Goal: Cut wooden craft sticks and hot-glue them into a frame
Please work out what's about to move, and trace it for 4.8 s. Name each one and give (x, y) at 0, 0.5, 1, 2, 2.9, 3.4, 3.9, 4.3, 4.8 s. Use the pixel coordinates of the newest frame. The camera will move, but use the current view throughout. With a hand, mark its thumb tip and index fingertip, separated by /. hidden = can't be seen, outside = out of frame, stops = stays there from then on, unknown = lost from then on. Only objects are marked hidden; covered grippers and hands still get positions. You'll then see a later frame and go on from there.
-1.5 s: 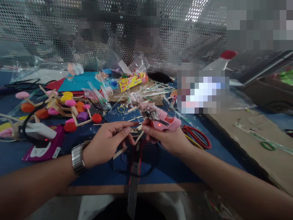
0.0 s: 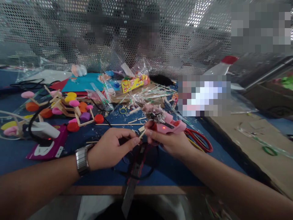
pink hot glue gun: (165, 121) (165, 121) (167, 123) (162, 127) (168, 122) stops
left hand: (139, 138)/(137, 148) (142, 143)/(142, 148) (140, 143)/(139, 150) (138, 132)/(134, 142) (140, 140)/(139, 147) (140, 139)/(138, 149) (139, 141)/(138, 149) (137, 128)/(135, 136) (134, 123)/(132, 127)
right hand: (144, 131)/(147, 127) (144, 129)/(147, 126) (142, 130)/(148, 128) (142, 136)/(144, 133) (144, 129)/(150, 126) (144, 129)/(149, 127) (145, 128)/(149, 127) (144, 129)/(149, 127) (144, 129)/(149, 130)

